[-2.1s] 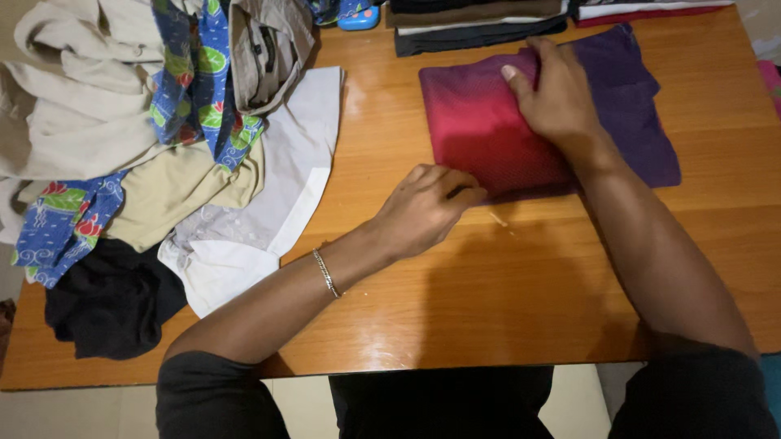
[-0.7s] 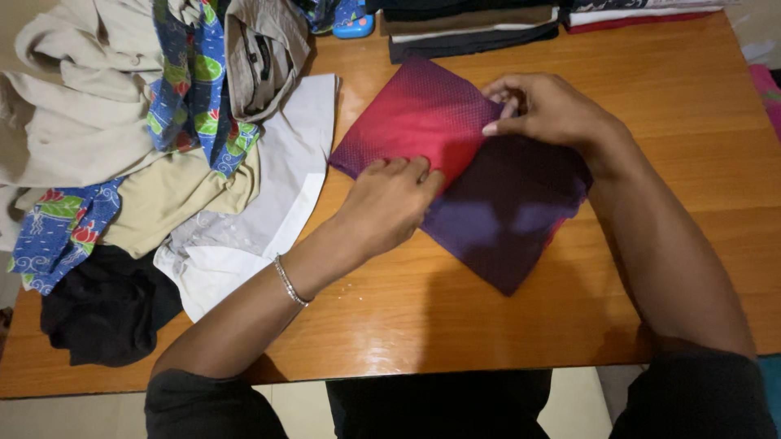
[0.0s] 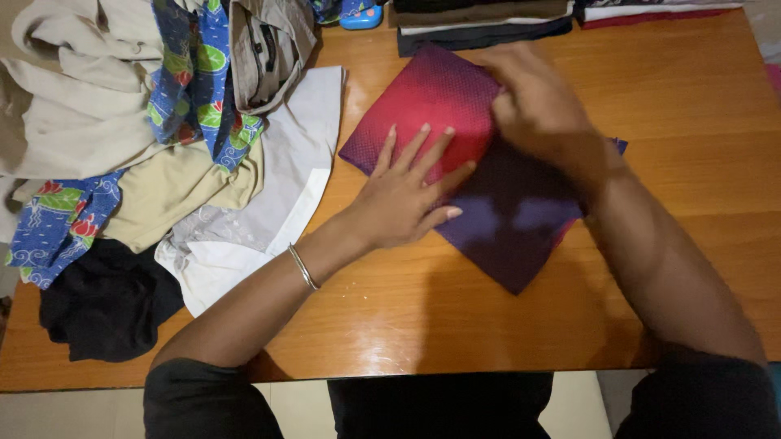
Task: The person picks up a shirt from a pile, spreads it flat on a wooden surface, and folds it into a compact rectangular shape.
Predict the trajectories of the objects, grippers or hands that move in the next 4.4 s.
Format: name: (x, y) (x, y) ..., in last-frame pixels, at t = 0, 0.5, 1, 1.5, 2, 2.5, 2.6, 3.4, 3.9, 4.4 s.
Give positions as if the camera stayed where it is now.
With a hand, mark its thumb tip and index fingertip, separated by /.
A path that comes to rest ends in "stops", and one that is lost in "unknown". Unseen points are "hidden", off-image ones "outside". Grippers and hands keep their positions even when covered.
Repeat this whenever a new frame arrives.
red and purple shirt: (482, 165) (483, 165) (485, 168) (491, 169) (461, 172) (422, 148) (417, 140) (503, 168) (523, 182) (486, 152)
left hand: (460, 214)/(474, 164) (463, 238)/(474, 182) (453, 242)/(459, 210) (380, 105)/(372, 82) (388, 151)/(394, 120) (351, 118)/(341, 84) (352, 111)/(341, 60) (476, 107)/(434, 125) (514, 127)/(500, 78) (443, 154)/(428, 126)
right hand: (503, 94)/(481, 59) (436, 136)/(438, 87) (454, 119)/(447, 88) (423, 158)/(445, 100) (407, 200)/(403, 135) (416, 160)/(441, 108) (415, 158)/(443, 105) (529, 116)/(542, 89) (523, 95)/(528, 66) (512, 67)/(524, 84)

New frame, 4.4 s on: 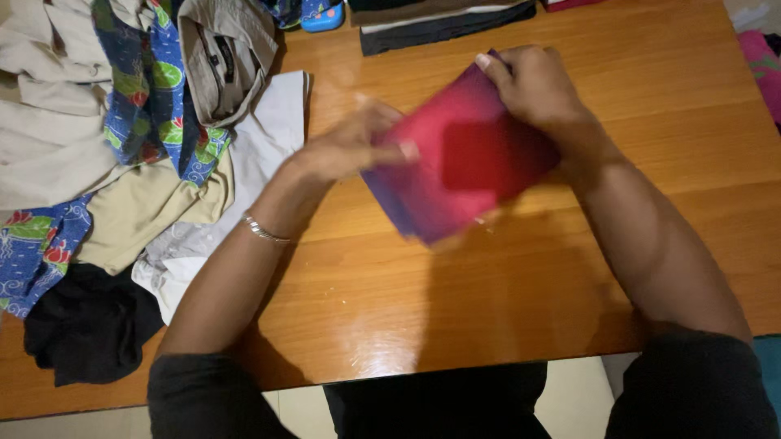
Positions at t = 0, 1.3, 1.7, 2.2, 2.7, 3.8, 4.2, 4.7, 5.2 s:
red and purple shirt: (461, 149) (436, 202) (447, 223) (436, 228) (431, 226) (411, 119) (412, 128) (406, 128) (406, 141)
left hand: (415, 155)/(401, 127) (421, 157)/(403, 144) (415, 144)/(410, 126) (397, 144)/(390, 138) (419, 185)/(395, 145) (360, 123)/(309, 56) (366, 149)/(334, 55) (408, 152)/(391, 95) (406, 152)/(387, 139)
right hand: (480, 62)/(494, 77) (427, 154)/(421, 88) (474, 164)/(482, 143) (464, 166)/(464, 138) (442, 147)/(440, 122) (458, 81)/(491, 27) (450, 100)/(489, 34) (408, 144)/(408, 89) (412, 145)/(411, 111)

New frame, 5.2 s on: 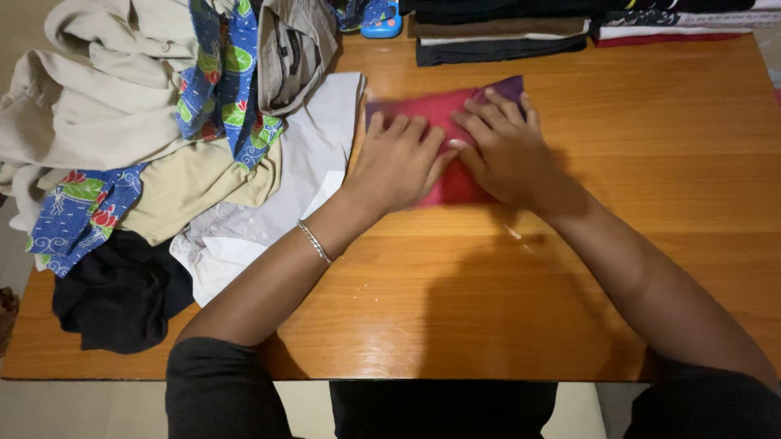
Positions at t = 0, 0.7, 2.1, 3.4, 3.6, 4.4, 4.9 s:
red and purple shirt: (449, 144) (447, 222) (455, 117) (451, 125) (450, 131) (455, 204) (461, 221)
left hand: (449, 154)/(431, 140) (456, 172)/(438, 140) (414, 131)/(376, 64) (396, 95)/(380, 68) (392, 97)/(365, 80) (434, 151)/(435, 98) (436, 166)/(430, 163)
right hand: (455, 148)/(457, 116) (463, 138)/(464, 99) (510, 93)/(544, 57) (489, 117)/(524, 64) (492, 135)/(532, 72) (481, 121)/(489, 86) (456, 153)/(452, 120)

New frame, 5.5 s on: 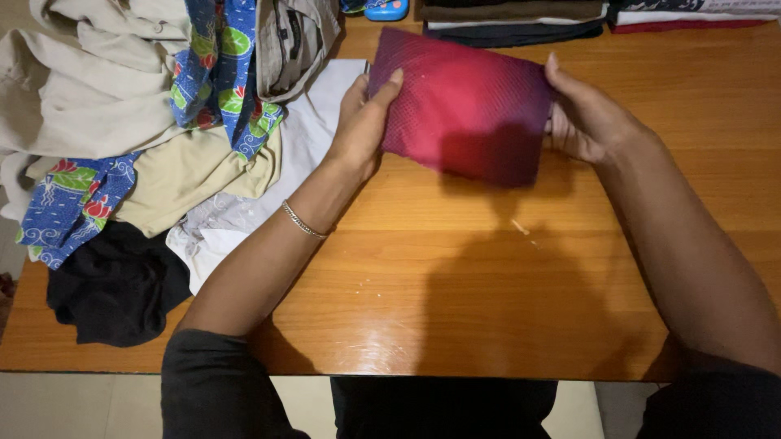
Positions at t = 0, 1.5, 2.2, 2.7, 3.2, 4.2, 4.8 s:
red and purple shirt: (461, 110) (450, 124) (449, 124) (442, 126) (461, 148) (479, 105) (478, 107)
left hand: (400, 74)/(406, 71) (461, 151)/(449, 90) (453, 150)/(441, 83) (450, 154)/(442, 113) (440, 88)/(433, 72) (390, 26)/(444, 58) (434, 97)/(440, 55)
right hand: (549, 54)/(506, 76) (458, 141)/(468, 84) (458, 141)/(461, 92) (453, 151)/(455, 100) (514, 92)/(530, 72) (528, 81)/(530, 52) (539, 77)/(544, 42)

